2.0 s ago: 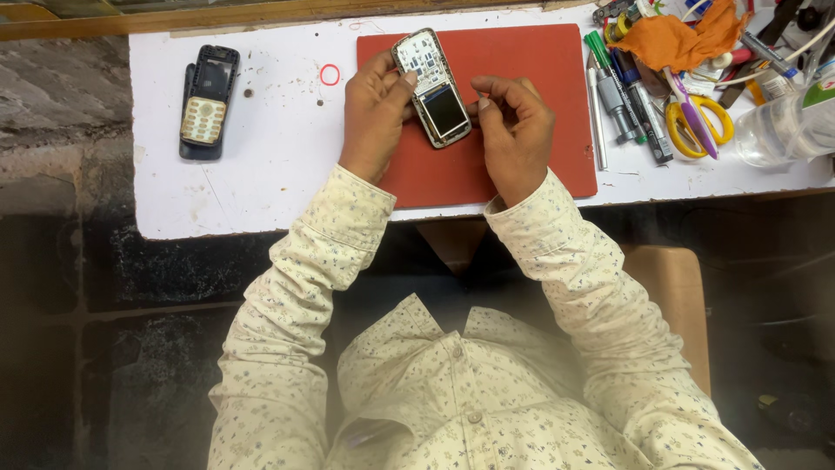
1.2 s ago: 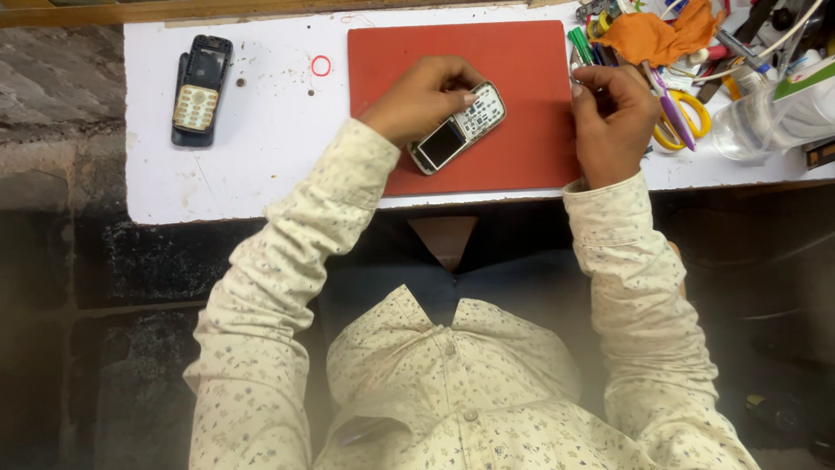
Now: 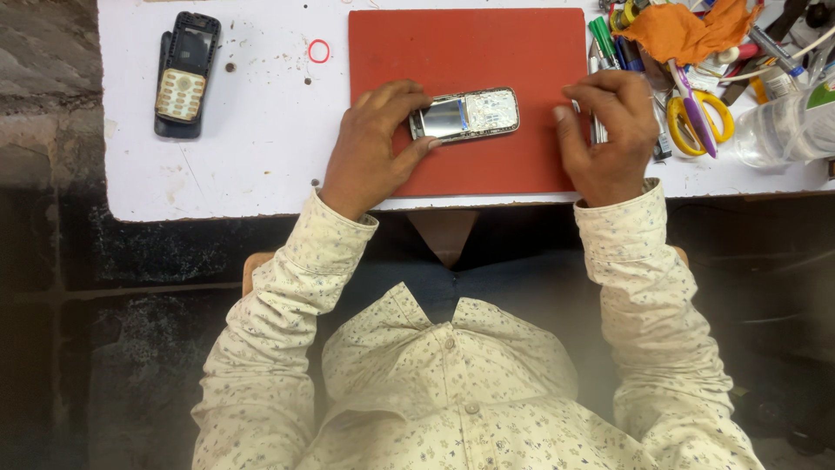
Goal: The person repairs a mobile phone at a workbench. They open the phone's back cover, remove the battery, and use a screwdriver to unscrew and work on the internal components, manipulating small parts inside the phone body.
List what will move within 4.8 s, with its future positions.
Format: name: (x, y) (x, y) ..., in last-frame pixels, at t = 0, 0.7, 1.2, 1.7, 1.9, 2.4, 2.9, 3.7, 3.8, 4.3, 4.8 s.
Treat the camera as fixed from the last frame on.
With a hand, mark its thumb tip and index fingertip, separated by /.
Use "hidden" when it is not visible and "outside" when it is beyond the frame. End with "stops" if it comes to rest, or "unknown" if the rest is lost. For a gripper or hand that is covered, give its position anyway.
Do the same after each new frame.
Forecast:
silver phone body: (465, 115) (433, 131) (440, 133) (470, 69) (473, 58) (491, 156) (494, 188) (520, 227) stops
black phone front cover with keypad: (188, 69) (188, 69) (188, 69) (188, 69) (188, 69) (188, 69) (188, 69) (192, 74) (186, 66) (434, 65) (465, 136)
left hand: (439, 144)/(428, 99) (417, 127)/(409, 91) (437, 182)/(436, 135) (457, 135)/(458, 89) (461, 125)/(461, 79) (437, 182)/(429, 151) (402, 173)/(380, 146) (226, 148)/(167, 148) (217, 143)/(166, 146) (435, 231)/(424, 177) (504, 263)/(510, 227)
right hand: (559, 109)/(567, 92) (441, 135)/(432, 74) (471, 138)/(465, 88) (490, 95)/(489, 40) (492, 86)/(494, 27) (486, 156)/(489, 95) (490, 180)/(493, 123) (516, 190)/(529, 135) (515, 191)/(530, 135) (506, 242)/(528, 181) (505, 274)/(530, 231)

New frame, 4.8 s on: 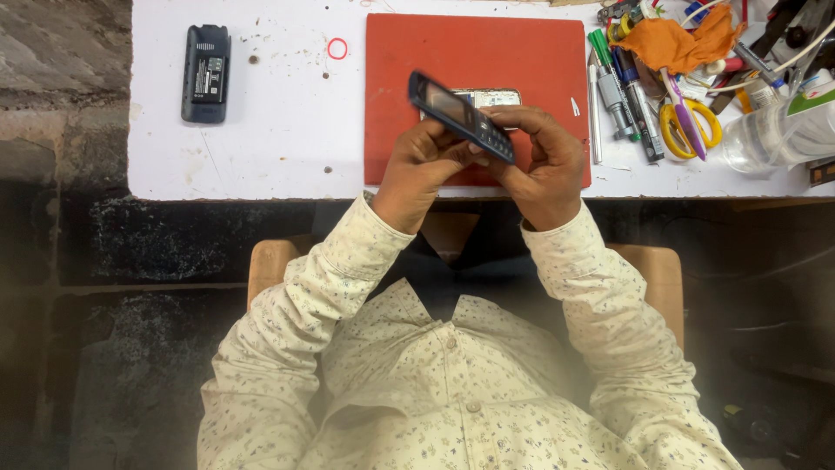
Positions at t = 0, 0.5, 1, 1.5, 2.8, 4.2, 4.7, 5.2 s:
silver phone body: (485, 102) (485, 102) (485, 102) (472, 131) (477, 120) (469, 123) (471, 130) (464, 127)
black phone front cover with keypad: (461, 117) (449, 119) (482, 114) (475, 121) (476, 112) (469, 112) (473, 116) (467, 118)
left hand: (476, 147)/(482, 124) (463, 156)/(479, 148) (394, 119)/(400, 92) (436, 146)/(435, 108) (455, 126)/(453, 100) (448, 124)/(443, 103) (458, 128)/(463, 107) (452, 131)/(464, 103)
right hand: (477, 157)/(494, 116) (469, 170)/(488, 121) (509, 144)/(517, 96) (505, 154)/(507, 105) (500, 127)/(502, 100) (499, 125)/(501, 101) (479, 135)/(497, 106) (476, 135)/(486, 112)

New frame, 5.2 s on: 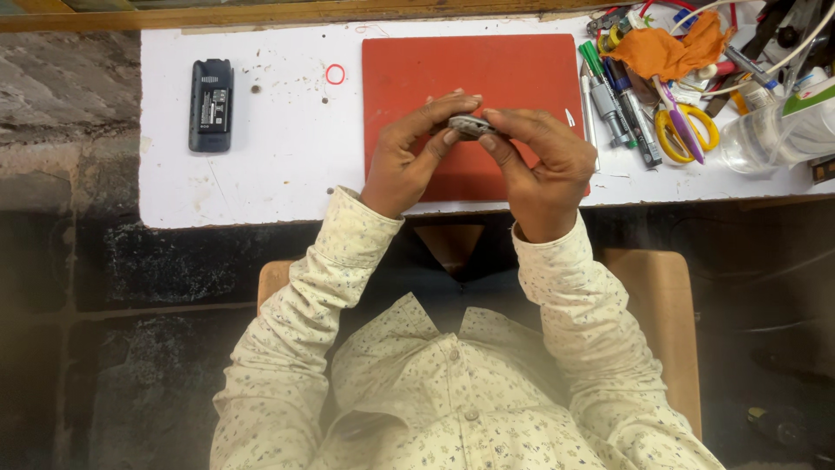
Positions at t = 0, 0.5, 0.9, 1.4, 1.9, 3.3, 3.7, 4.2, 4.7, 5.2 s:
silver phone body: (471, 128) (459, 116) (453, 99) (472, 98) (483, 104) (489, 109) (480, 126) (485, 131) (487, 130) (492, 126)
black phone front cover with keypad: (472, 121) (459, 110) (452, 98) (471, 97) (482, 103) hidden hidden hidden hidden hidden
gray precision screwdriver: (605, 104) (605, 104) (605, 104) (605, 104) (605, 104) (605, 104) (605, 104) (605, 104) (612, 100) (622, 104)
left hand: (458, 136)/(468, 107) (451, 125)/(460, 100) (457, 111)/(457, 85) (465, 106)/(462, 86) (465, 119)/(467, 96) (442, 141)/(454, 139) (453, 150)/(446, 94) (444, 164)/(440, 104) (449, 165)/(443, 103) (447, 161)/(439, 111)
right hand: (482, 138)/(492, 114) (463, 129)/(471, 101) (464, 110)/(471, 86) (489, 113)/(502, 86) (511, 124)/(527, 89) (486, 141)/(499, 114) (481, 150)/(483, 135) (636, 95)/(647, 86) (612, 117)/(625, 101) (623, 116)/(637, 110)

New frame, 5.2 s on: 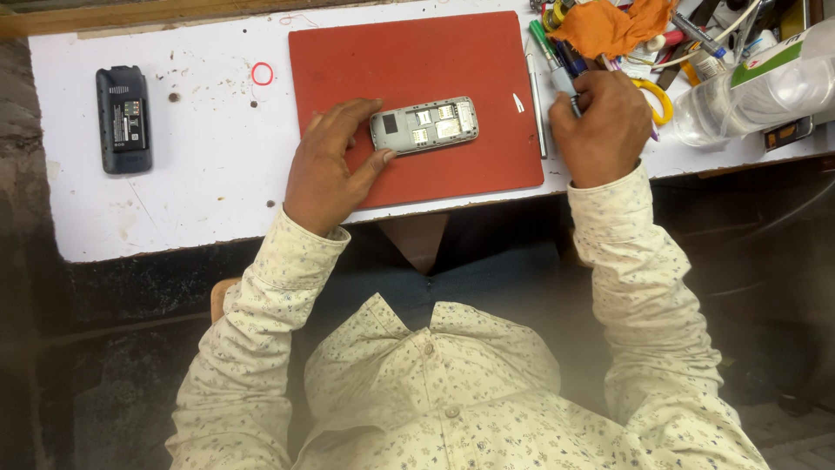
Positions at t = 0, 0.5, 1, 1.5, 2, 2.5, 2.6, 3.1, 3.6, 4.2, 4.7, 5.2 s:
gray precision screwdriver: (564, 84) (602, 59) (551, 86) (551, 82) (545, 86) (545, 85) (542, 86) (539, 92) (537, 94) (516, 102) stops
left hand: (392, 157)/(376, 107) outside unknown
right hand: (566, 95)/(579, 88) (610, 64)/(604, 52) (567, 85)/(553, 70) (557, 84)/(552, 73) (549, 90)/(544, 75) (548, 92)/(544, 72) (547, 91)/(542, 72) (541, 94)/(535, 74) (535, 99)/(534, 77) (508, 117)/(513, 91) stops

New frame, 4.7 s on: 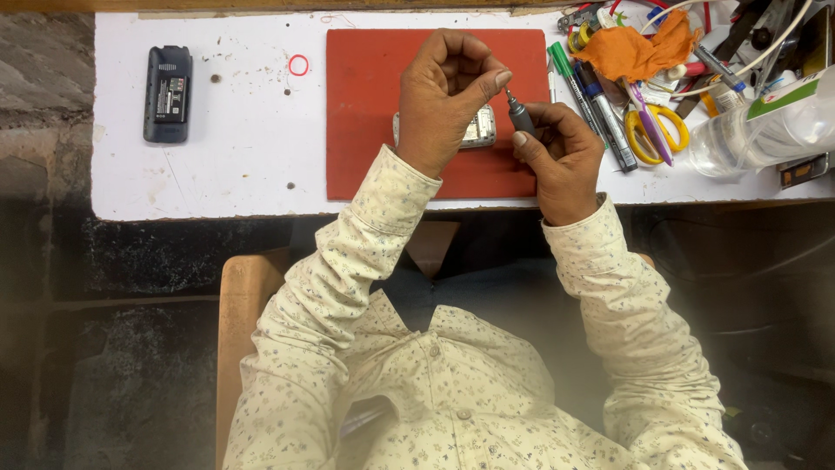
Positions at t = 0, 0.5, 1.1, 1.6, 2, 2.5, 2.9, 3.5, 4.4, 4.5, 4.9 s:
silver phone body: (475, 127) (475, 127) (475, 127) (475, 127) (475, 127) (475, 127) (475, 127) (475, 127) (436, 135) (437, 136) (434, 144)
gray precision screwdriver: (522, 120) (522, 120) (524, 120) (523, 120) (520, 122) (518, 125) (527, 129) (540, 121) (562, 112) (574, 114) (560, 164)
tiny screw: (505, 86) (502, 83) (506, 81) (506, 81) (500, 86) (497, 94) (489, 98) (495, 102) (491, 96) (497, 100) (489, 159)
left hand: (503, 74)/(485, 56) (500, 71)/(477, 35) (491, 69)/(468, 31) (481, 63)/(458, 15) (493, 76)/(460, 17) (496, 83)/(471, 20) (485, 87)/(468, 34) (493, 92)/(481, 62) (415, 170)/(407, 119) (414, 172)/(407, 122) (411, 179)/(408, 128)
right hand: (514, 136)/(522, 112) (514, 136)/(522, 111) (516, 136)/(522, 112) (516, 136)/(522, 113) (512, 138)/(519, 115) (508, 140)/(515, 115) (521, 140)/(538, 115) (548, 123)/(554, 110) (562, 116)/(587, 94) (569, 116)/(602, 92) (552, 171)/(587, 139)

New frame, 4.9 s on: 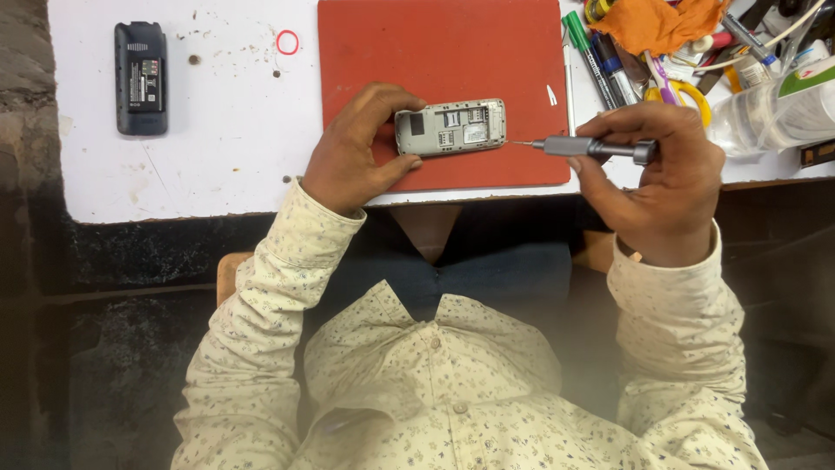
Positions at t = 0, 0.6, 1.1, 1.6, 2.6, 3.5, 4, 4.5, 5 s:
gray precision screwdriver: (587, 148) (563, 155) (556, 153) (531, 118) (522, 125) stops
right hand: (578, 155)/(620, 120) (553, 161)/(572, 132) (545, 156)/(564, 130) (533, 124)/(552, 73) (521, 131)/(542, 74) stops

